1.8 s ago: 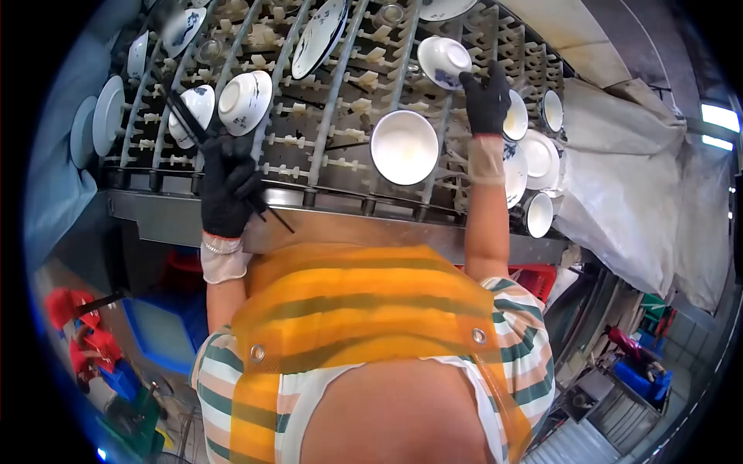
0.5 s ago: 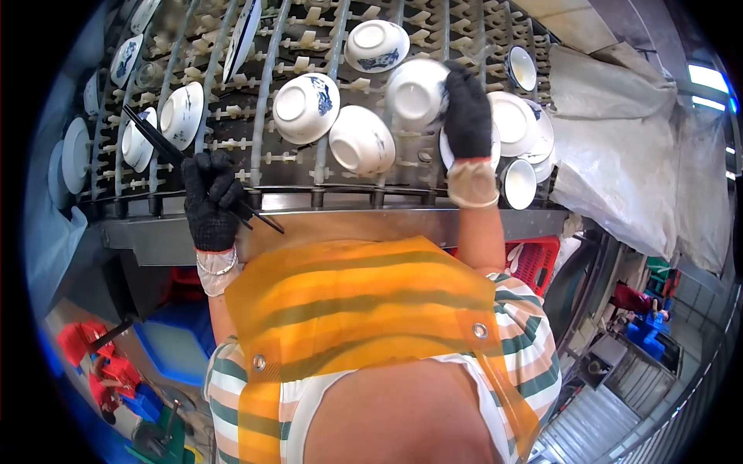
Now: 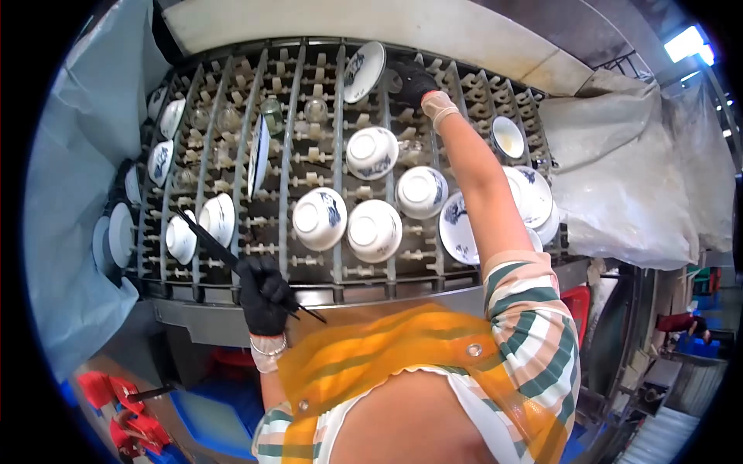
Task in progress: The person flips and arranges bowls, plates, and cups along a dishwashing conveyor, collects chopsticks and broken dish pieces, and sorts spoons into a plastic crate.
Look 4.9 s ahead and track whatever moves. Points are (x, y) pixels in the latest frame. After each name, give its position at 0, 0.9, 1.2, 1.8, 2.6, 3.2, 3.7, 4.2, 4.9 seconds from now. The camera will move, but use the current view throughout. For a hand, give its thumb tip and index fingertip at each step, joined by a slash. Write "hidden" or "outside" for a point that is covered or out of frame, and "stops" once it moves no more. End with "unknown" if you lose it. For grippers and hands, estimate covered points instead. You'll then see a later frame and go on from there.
bunch of black chopsticks: (238, 264) (265, 264) (275, 267) (302, 264) (321, 262) (343, 261) (366, 260) (388, 258) (415, 265)
small blue-patterned bowl: (507, 137) (504, 116) (454, 84) (448, 89) stops
blue-patterned white plate: (528, 197) (528, 197) (528, 197) (528, 197) (493, 111) (485, 118) stops
blue-patterned white plate: hidden hidden hidden hidden (521, 207) (521, 207) (521, 207) (504, 169) (494, 172)
left hand: (239, 266)/(255, 268) (268, 267)/(284, 269) (277, 268)/(294, 269) (302, 265)/(320, 267) (322, 265)/(340, 266) (352, 262)/(368, 264) (374, 259)/(389, 260) (391, 256)/(408, 258) (413, 259)/(431, 260)
right hand: (395, 91)/(392, 61) (497, 124)/(503, 113) (473, 88)/(478, 84) (475, 131)/(475, 121) (478, 125)/(476, 123) (473, 193)/(464, 178) (509, 174)/(499, 166) (536, 164)/(532, 156) (504, 251)/(485, 230)

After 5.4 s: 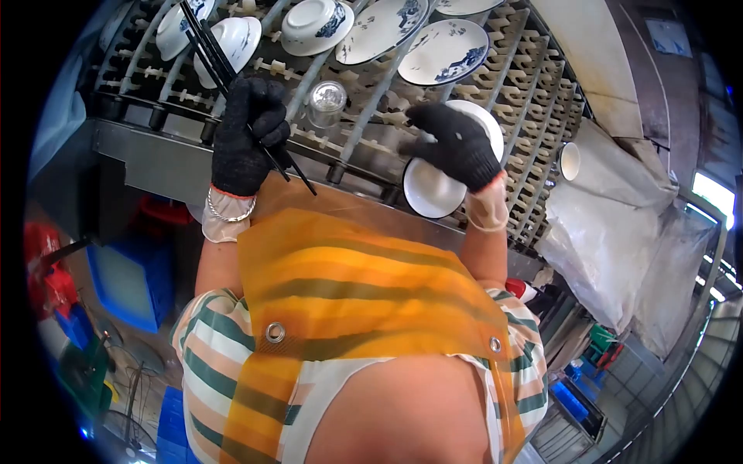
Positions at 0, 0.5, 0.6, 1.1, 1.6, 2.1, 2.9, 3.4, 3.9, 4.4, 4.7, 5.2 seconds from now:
bunch of black chopsticks: (234, 93) (258, 88) (259, 90) (281, 95) (307, 108) (329, 120) (455, 184) (475, 191) (483, 194) (487, 194) (494, 197) (508, 200)
dark-rimmed white bowl: (434, 186) (413, 120) (409, 106) stops
blue-patterned white plate: (476, 130) (476, 130) (476, 130) (495, 110) (484, 86) stops
blue-patterned white bowl: (569, 161) (569, 161) (569, 161) (569, 161) (571, 147) (512, 98) stops
blue-patterned white plate: hidden hidden hidden hidden hidden hidden (575, 237) (559, 235) (542, 191) (529, 178) stops
blue-patterned white bowl: hidden hidden hidden hidden hidden hidden hidden (587, 201) (587, 201) (580, 181) (550, 146) (550, 146)
blue-patterned white bowl: hidden hidden hidden hidden hidden hidden hidden hidden hidden (574, 247) (574, 247) (571, 227)
left hand: (239, 85)/(258, 92) (263, 89)/(281, 99) (266, 92)/(284, 102) (283, 99)/(302, 107) (307, 107)/(329, 116) (327, 117)/(349, 126) (452, 229)/(449, 229) (471, 218)/(471, 223) (478, 216)/(481, 221) (482, 215)/(485, 220) (488, 214)/(491, 221) (500, 217)/(505, 222)
right hand: (406, 146)/(412, 113) (440, 159)/(435, 155) (475, 135)/(481, 123) (503, 136)/(491, 130) (561, 147)/(567, 140) (521, 157)/(523, 148) (557, 206)/(560, 204) (553, 245)/(557, 247) (542, 210)/(538, 208) (580, 179)/(586, 174) (571, 180)/(578, 179) (572, 228)/(575, 220)

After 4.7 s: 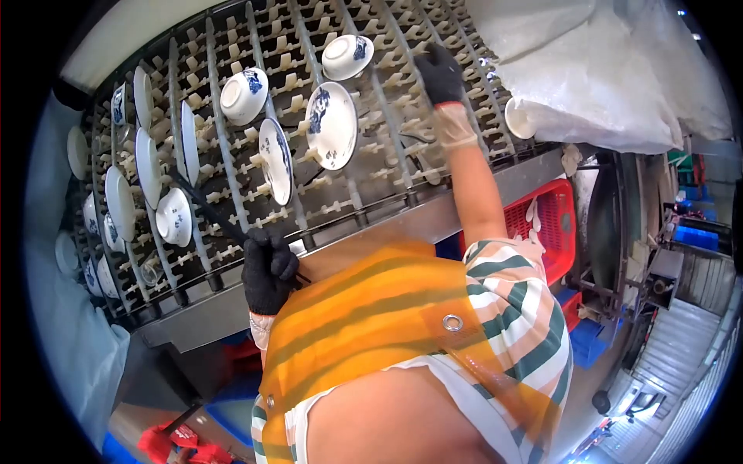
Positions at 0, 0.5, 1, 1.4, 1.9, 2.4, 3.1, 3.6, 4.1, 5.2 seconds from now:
bunch of black chopsticks: (230, 227) (249, 211) (263, 211) (276, 205) (297, 196) (315, 187) (340, 179) (362, 170) (386, 164) (417, 150)
blue-patterned white bowl: (520, 117) (463, 106) (384, 161) stops
blue-patterned white plate: hidden hidden (515, 98) (506, 93) (429, 82) stops
blue-patterned white plate: hidden hidden hidden hidden hidden hidden (540, 100) (467, 122) stops
blue-patterned white plate: hidden hidden hidden hidden hidden hidden hidden (555, 111) (545, 109) (498, 119)
left hand: (248, 243)/(262, 243) (269, 228)/(284, 225) (281, 224)/(295, 220) (295, 218)/(308, 215) (317, 206)/(331, 203) (334, 201)/(349, 197) (360, 191)/(372, 189) (379, 183)/(392, 181) (402, 177)/(413, 174) (432, 165)/(443, 164)
right hand: (418, 58)/(430, 48) (472, 104)/(473, 90) (478, 115)/(489, 98) (513, 111)/(518, 93) (441, 68)/(445, 58) (507, 82)/(512, 71) (539, 117)/(543, 107) (516, 93)/(514, 75) (553, 116)/(547, 116) (509, 46)/(512, 38)

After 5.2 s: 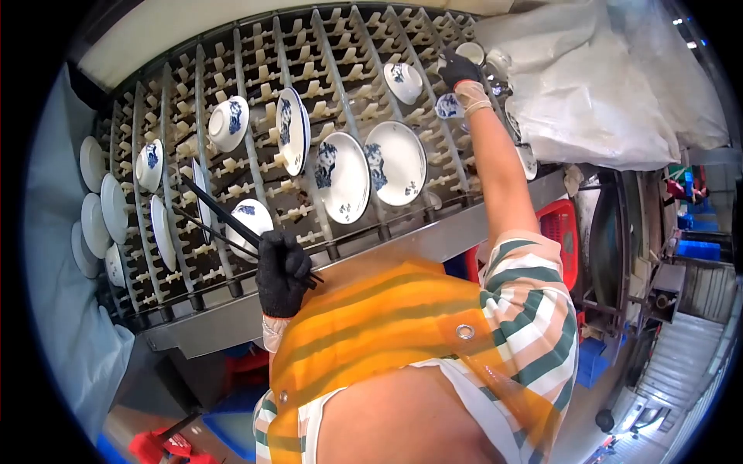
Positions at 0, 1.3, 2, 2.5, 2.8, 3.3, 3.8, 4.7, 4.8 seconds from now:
bunch of black chopsticks: (244, 232) (286, 209) (301, 208) (312, 203) (334, 209) (411, 191) (341, 366) (302, 360) (322, 325)
small white teacup: (469, 55) (391, 51) (391, 51) (391, 51) (391, 51) (391, 51) (391, 51) hidden hidden
small white dish: hidden (496, 45) (455, 20) (461, 40) stops
small white bowl: hidden hidden (500, 46) (492, 41) (477, 63) (484, 77) stops
crumpled beige scrap: hidden hidden hidden (489, 33) (497, 59) (450, 198) (372, 322) hidden hidden
blue-patterned dish shard: (449, 107) (449, 107) (449, 107) (449, 107) (449, 107) (446, 111) (464, 140) hidden hidden
dark-rimmed patterned bowl: hidden (517, 126) (517, 126) (517, 126) (517, 126) (517, 126) (511, 134) (499, 146) (470, 141)
left hand: (265, 244)/(278, 243) (311, 222)/(324, 221) (323, 221)/(336, 217) (331, 212)/(344, 208) (358, 217)/(372, 212) (437, 207)/(438, 195) (380, 340)/(369, 330) (331, 356)/(321, 348) (344, 312)/(332, 307)
right hand: (439, 63)/(444, 52) (469, 75)/(474, 60) (455, 16)/(463, 11) (485, 38)/(493, 26) (492, 62)/(493, 54) (463, 106)/(462, 83) (497, 149)/(484, 141) (496, 152)/(491, 132) (479, 137)/(467, 121)

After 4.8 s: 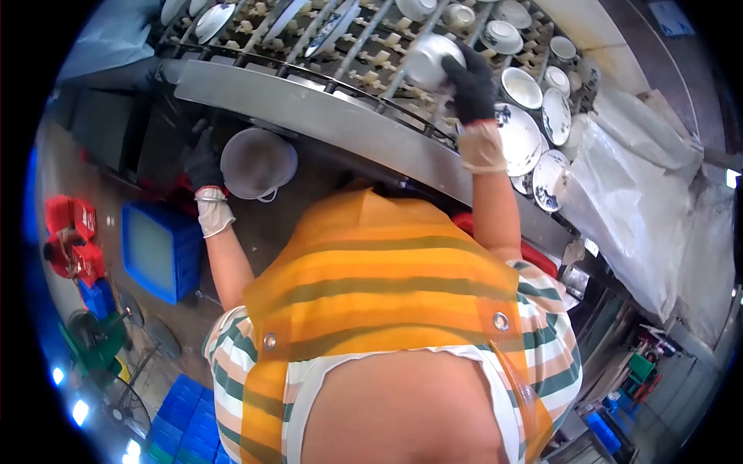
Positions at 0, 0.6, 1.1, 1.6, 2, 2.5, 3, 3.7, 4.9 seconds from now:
bunch of black chopsticks: (183, 128) (292, 61) (409, 46) (411, 69) (426, 56) (419, 39) (299, 49) (325, 58) (355, 67)
dark-rimmed patterned bowl: (432, 61) (365, 58) stops
large blue-patterned plate: (514, 139) (476, 130) (481, 56) stops
broken half plate: hidden (511, 168) (473, 134) (461, 113) (437, 107) (428, 105) (333, 109) (359, 115) (377, 127)
small white dish shard: hidden hidden (518, 86) (518, 86) (518, 86) (504, 79) (357, 95) (380, 103) (399, 120)
clear drinking glass: hidden hidden hidden hidden hidden hidden (467, 103) (435, 101) (435, 101)
blue-patterned white plate: (556, 116) (556, 116) (556, 116) (556, 116) (556, 116) (556, 116) (556, 116) (556, 116) (543, 54)
left hand: (207, 135)/(204, 123) (323, 102)/(326, 88) (416, 93)/(423, 85) (428, 105)/(421, 98) (429, 106)/(437, 107) (423, 111)/(431, 107) (324, 117)/(347, 115) (351, 125)/(367, 122) (375, 137)/(383, 125)
right hand: (443, 60)/(447, 46) (502, 135)/(508, 121) (478, 98)/(486, 89) (479, 115)/(473, 103) (482, 99)/(488, 100) (509, 77)/(515, 60) (439, 115)/(465, 81) (477, 108)/(484, 93) (547, 39)/(551, 34)

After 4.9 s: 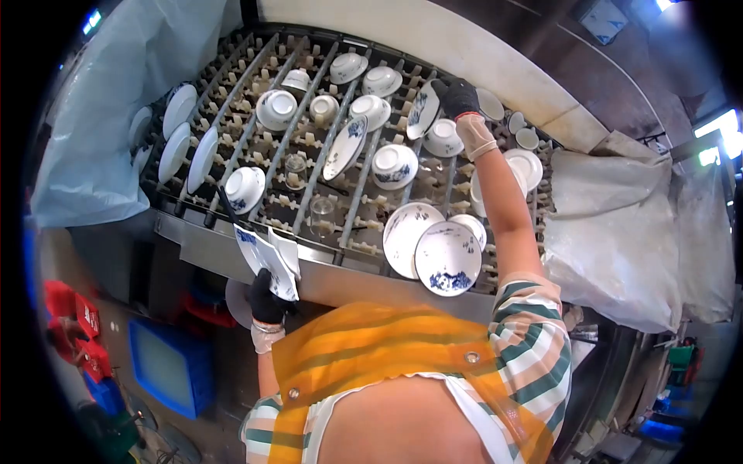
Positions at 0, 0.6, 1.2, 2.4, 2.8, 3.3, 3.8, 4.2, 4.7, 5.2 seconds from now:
bunch of black chopsticks: (229, 209) (241, 214) (258, 214) (250, 219) (243, 231) (260, 244) (230, 282) (211, 309) (192, 338) (382, 269)
broken half plate: (265, 262) (272, 268) (286, 270) (297, 267) (292, 280) (311, 287) (239, 357) (242, 336) hidden hidden
small white dish shard: (284, 249) (293, 257) (308, 259) hidden hidden hidden hidden hidden hidden hidden
blue-patterned white plate: (424, 110) (378, 98) stops
white plate: hidden hidden hidden (483, 180) (483, 180) (483, 180) (487, 181) (483, 174) (491, 174) (469, 194)
left hand: (262, 274)/(272, 257) (268, 279)/(284, 261) (284, 278)/(298, 262) (294, 278)/(309, 267) (293, 293)/(304, 276) (311, 299)/(326, 283) (246, 371)/(241, 352) (238, 341)/(242, 339) (224, 339)/(226, 330) (362, 300)/(358, 282)
right hand: (437, 87)/(443, 79) (447, 84)/(443, 67) (502, 109)/(513, 105) (513, 134)/(517, 121) (514, 146)/(520, 143) (529, 154)/(526, 150) (489, 190)/(489, 170) (490, 180)/(500, 159) (504, 169)/(502, 155) (485, 175)/(464, 161)

